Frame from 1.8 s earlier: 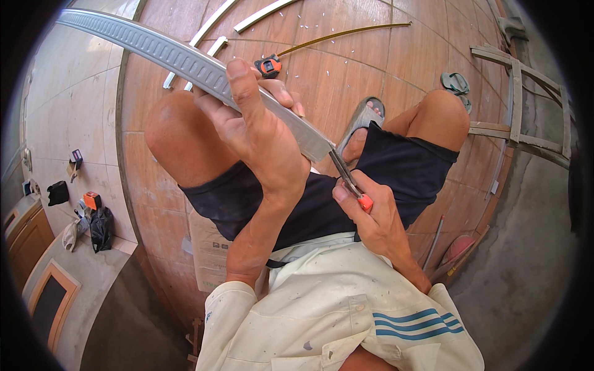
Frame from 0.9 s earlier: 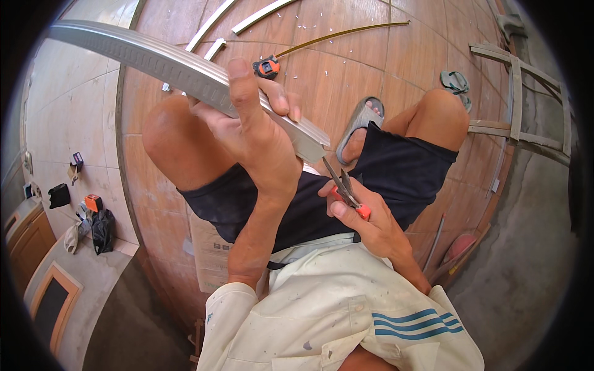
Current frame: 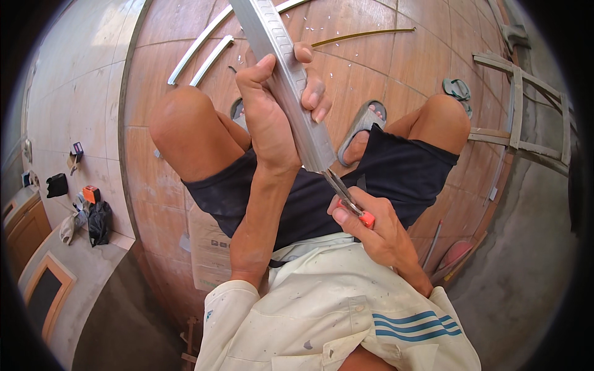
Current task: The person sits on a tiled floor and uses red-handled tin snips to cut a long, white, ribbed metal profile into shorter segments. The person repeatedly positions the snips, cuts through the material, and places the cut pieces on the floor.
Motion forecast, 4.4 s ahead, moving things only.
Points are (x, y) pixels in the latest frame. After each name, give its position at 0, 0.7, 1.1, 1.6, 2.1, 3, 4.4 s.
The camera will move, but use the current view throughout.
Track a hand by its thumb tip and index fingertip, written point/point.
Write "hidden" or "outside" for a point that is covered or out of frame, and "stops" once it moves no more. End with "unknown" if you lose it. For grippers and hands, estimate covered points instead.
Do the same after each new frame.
long ribbed white metal profile: (276, 51) (283, 51) (283, 53) (278, 55) (278, 55) (255, 56) (222, 57)
red-handled tin snips: (354, 205) (352, 207) (354, 205) (355, 204) (356, 205) (362, 197) (358, 188)
left hand: (262, 57)/(291, 43) (251, 58)/(292, 59) (254, 57)/(294, 60) (247, 61)/(290, 64) (247, 61)/(292, 67) (266, 62)/(268, 53) (256, 72)/(244, 64)
right hand: (335, 211)/(340, 213) (333, 214)/(344, 219) (336, 211)/(347, 215) (336, 211)/(344, 215) (338, 209)/(347, 214) (343, 201)/(344, 204) (341, 192)/(344, 197)

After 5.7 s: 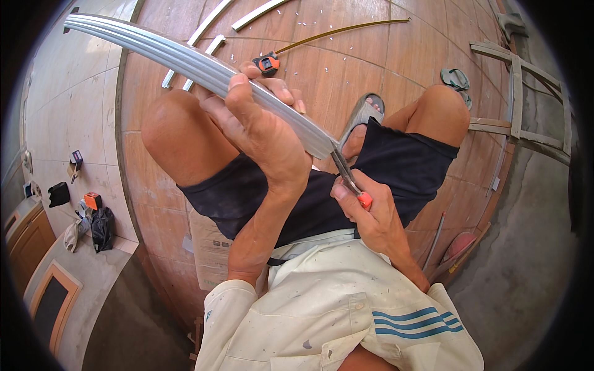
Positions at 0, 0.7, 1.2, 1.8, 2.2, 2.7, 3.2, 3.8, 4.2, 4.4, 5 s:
long ribbed white metal profile: (200, 69) (195, 76) (200, 72) (271, 50) (273, 54) (271, 54) (270, 56) (222, 55) (211, 57) stops
red-handled tin snips: (354, 185) (356, 184) (355, 186) (355, 203) (350, 207) (349, 205) (350, 204) (355, 193) (351, 189) stops
left hand: (234, 78)/(224, 70) (234, 82)/(220, 73) (239, 75)/(229, 73) (250, 54)/(295, 48) (230, 48)/(288, 54) (238, 45)/(274, 17) (227, 49)/(287, 56) (233, 53)/(237, 54) (238, 52)/(238, 61) stops
right hand: (336, 187)/(340, 191) (339, 183)/(346, 188) (339, 189)/(342, 189) (338, 212)/(338, 210) (332, 215)/(337, 214) (331, 212)/(341, 217) (332, 207)/(346, 216) (337, 198)/(338, 198) (334, 192)/(336, 197) stops

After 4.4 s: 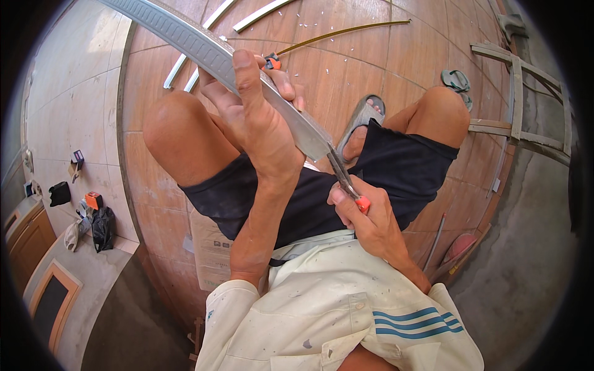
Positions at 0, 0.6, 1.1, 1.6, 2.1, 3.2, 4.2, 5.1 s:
long ribbed white metal profile: (213, 58) (212, 58) (205, 61) (238, 54) (266, 48) (278, 30) (295, 26) (291, 23)
red-handled tin snips: (351, 187) (351, 188) (352, 187) (407, 196) (385, 166) (399, 127) (378, 114) (386, 148)
left hand: (241, 55)/(239, 62) (242, 56)/(239, 62) (246, 59)/(235, 62) (261, 55)/(221, 47) (296, 56)/(243, 39) (282, 53)/(301, 47) (318, 57)/(309, 53) (326, 52)/(294, 35)
right hand: (333, 192)/(335, 198) (333, 190)/(333, 197) (336, 189)/(337, 200) (355, 174)/(372, 154) (341, 161)/(349, 136) (357, 135)/(367, 101) (344, 128)/(344, 107) (349, 137)/(359, 121)

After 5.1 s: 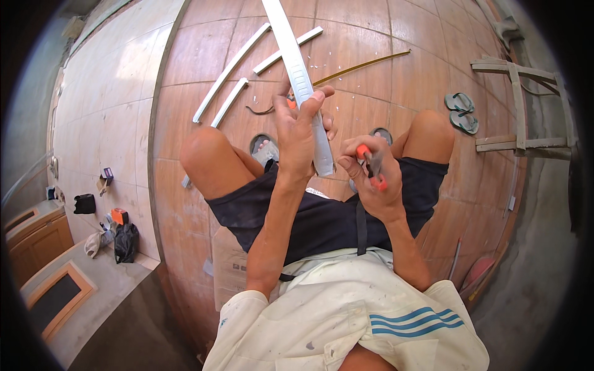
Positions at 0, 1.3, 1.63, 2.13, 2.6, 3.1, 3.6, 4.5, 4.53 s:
long ribbed white metal profile: (296, 70) (264, 52) (261, 72) (256, 71) (266, 67) (266, 67) (266, 67) hidden hidden
red-handled tin snips: (372, 167) (397, 87) (368, 81) (355, 70) (341, 52) (215, 13) (147, 13) hidden hidden
left hand: (318, 94)/(297, 81) (298, 96)/(284, 91) (296, 113)/(274, 105) (294, 117)/(273, 113) (228, 131)/(225, 135) (194, 231)/(201, 234) (110, 189)/(121, 192) (41, 201)/(46, 202) (40, 202)/(45, 203)
right hand: (341, 161)/(348, 147) (371, 98)/(372, 88) (349, 90)/(351, 83) (345, 81)/(345, 77) (335, 64)/(335, 63) (264, 18)/(273, 14) (144, 24)/(151, 20) (52, 91)/(55, 84) (52, 93)/(54, 87)

